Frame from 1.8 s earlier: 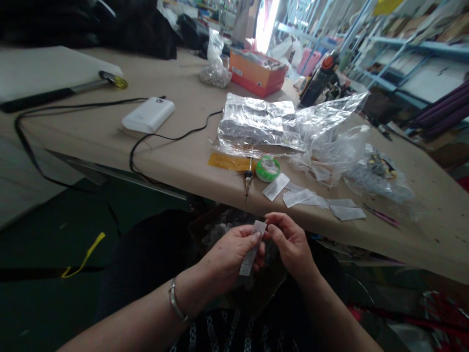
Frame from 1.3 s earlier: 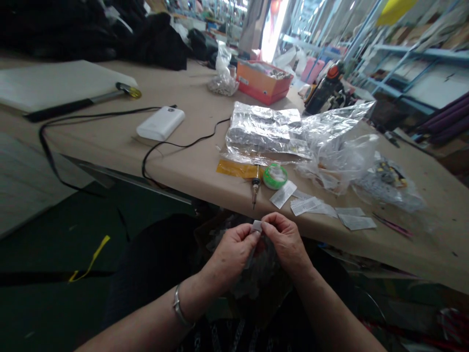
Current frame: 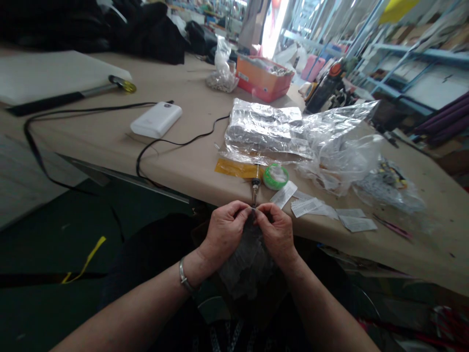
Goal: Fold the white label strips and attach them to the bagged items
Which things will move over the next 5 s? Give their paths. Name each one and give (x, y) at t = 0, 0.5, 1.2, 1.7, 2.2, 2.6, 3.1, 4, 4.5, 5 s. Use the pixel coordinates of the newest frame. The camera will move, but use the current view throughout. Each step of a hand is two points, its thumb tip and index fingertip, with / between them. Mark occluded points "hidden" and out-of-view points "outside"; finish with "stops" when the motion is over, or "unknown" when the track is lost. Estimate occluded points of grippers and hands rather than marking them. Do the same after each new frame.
white label strips: hidden (284, 195) (286, 198) (277, 242) (279, 249) (286, 250) (282, 252) (286, 256) (276, 255) (279, 263)
left hand: (251, 211)/(253, 216) (241, 225)/(245, 217) (285, 227)/(285, 231) (289, 232)/(291, 233) (289, 237)/(290, 241) (294, 240)/(300, 241) (295, 241)/(296, 243) (295, 245)/(298, 248) (287, 242)/(289, 241) (289, 245)/(295, 254)
right hand: (256, 213)/(255, 216) (281, 214)/(278, 200) (288, 212)/(284, 210) (300, 233)/(301, 215) (314, 221)/(308, 215) (290, 258)/(282, 260) (316, 253)/(318, 233) (332, 253)/(329, 248) (283, 264)/(273, 262) (294, 249)/(288, 233)

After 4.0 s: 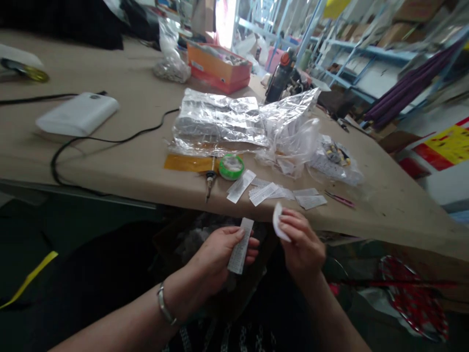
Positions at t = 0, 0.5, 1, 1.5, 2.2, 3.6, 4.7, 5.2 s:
white label strips: (240, 245) (229, 246) (230, 253) (230, 272) (224, 262) (203, 219) (203, 209) hidden
left hand: (250, 233)/(253, 235) (240, 231)/(242, 230) (241, 234)/(247, 241) (246, 253)/(246, 272) (239, 245)/(242, 255) (201, 216)/(206, 219) (200, 209)/(205, 214) (194, 224)/(201, 217)
right hand: (282, 233)/(278, 229) (238, 254)/(227, 253) (247, 237)/(244, 222) (243, 261)/(233, 251) (237, 243)/(231, 228) (208, 217)/(209, 220) (209, 213)/(208, 210) (239, 205)/(230, 195)

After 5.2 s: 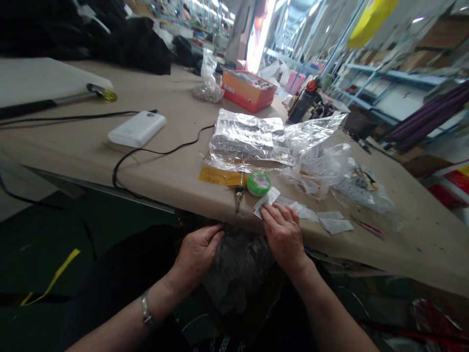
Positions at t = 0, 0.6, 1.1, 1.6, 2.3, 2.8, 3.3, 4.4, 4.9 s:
white label strips: (266, 201) (269, 220) (261, 251) (268, 253) (269, 257) (269, 265) (268, 264) (263, 277) (267, 281)
left hand: (225, 234)/(230, 228) (264, 229)/(271, 236) (271, 238)/(270, 240) (273, 238)/(279, 241) (279, 243)/(281, 246) (278, 252)/(277, 254) (281, 252)/(282, 250) (277, 257)/(280, 269) (279, 265)/(281, 277)
right hand: (267, 220)/(259, 210) (272, 233)/(266, 232) (287, 226)/(283, 214) (295, 233)/(289, 231) (286, 262)/(282, 249) (342, 243)/(336, 233) (274, 271)/(264, 268) (271, 251)/(273, 254) (279, 274)/(265, 262)

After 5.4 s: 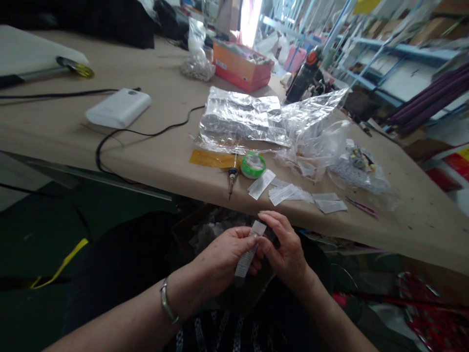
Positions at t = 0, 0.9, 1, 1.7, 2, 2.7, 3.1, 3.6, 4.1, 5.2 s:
white label strips: (250, 249) (239, 246) (237, 245) (228, 215) (226, 209) (229, 202) (226, 210) hidden hidden hidden
white label strips: hidden hidden hidden hidden hidden hidden hidden hidden (262, 185) (254, 231)
left hand: (264, 238)/(266, 246) (250, 230)/(252, 242) (248, 230)/(251, 241) (231, 215)/(234, 219) (225, 206)/(229, 210) (225, 202)/(229, 206) (224, 207)/(229, 213) (215, 213)/(222, 208) (232, 226)/(236, 232) (261, 216)/(264, 219)
right hand: (261, 239)/(259, 217) (252, 225)/(253, 228) (250, 224)/(252, 227) (233, 212)/(234, 217) (232, 208)/(231, 212) (233, 203)/(232, 207) (231, 212)/(229, 212) (252, 174)/(251, 163) (258, 205)/(252, 195) (291, 209)/(284, 205)

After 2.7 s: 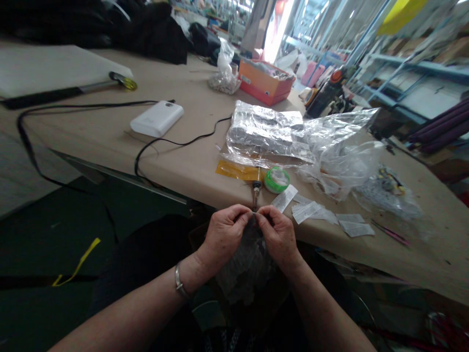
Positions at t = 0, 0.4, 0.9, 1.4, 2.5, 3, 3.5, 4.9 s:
white label strips: hidden hidden hidden (286, 201) (279, 248) (286, 253) (283, 258) (277, 254)
left hand: (251, 216)/(254, 220) (250, 221)/(254, 227) (239, 225)/(244, 220) (254, 240)/(257, 246) (286, 233)/(289, 236) (299, 240)/(300, 245) (293, 243)/(294, 247) (284, 241)/(289, 242)
right hand: (258, 217)/(257, 221) (257, 226)/(254, 226) (279, 189)/(278, 177) (282, 221)/(276, 210) (316, 228)/(309, 223) (290, 270)/(281, 270) (347, 243)/(355, 227) (282, 272)/(283, 255)

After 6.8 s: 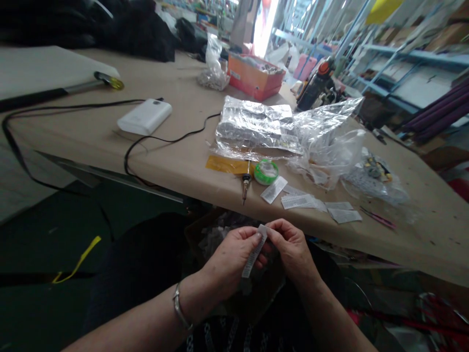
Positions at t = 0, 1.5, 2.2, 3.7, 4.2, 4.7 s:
white label strips: (254, 251) (243, 208) hidden hidden hidden hidden
white label strips: hidden hidden (273, 189) (276, 205) (270, 239) (271, 243)
left hand: (270, 234)/(272, 243) (240, 206)/(243, 211) (231, 219)/(236, 211) (274, 206)/(282, 211) (282, 228)/(283, 232) (280, 230)/(282, 233)
right hand: (267, 231)/(268, 235) (248, 208)/(247, 211) (272, 206)/(270, 194) (284, 215)/(277, 213) (291, 226)/(292, 208) (302, 212)/(296, 208)

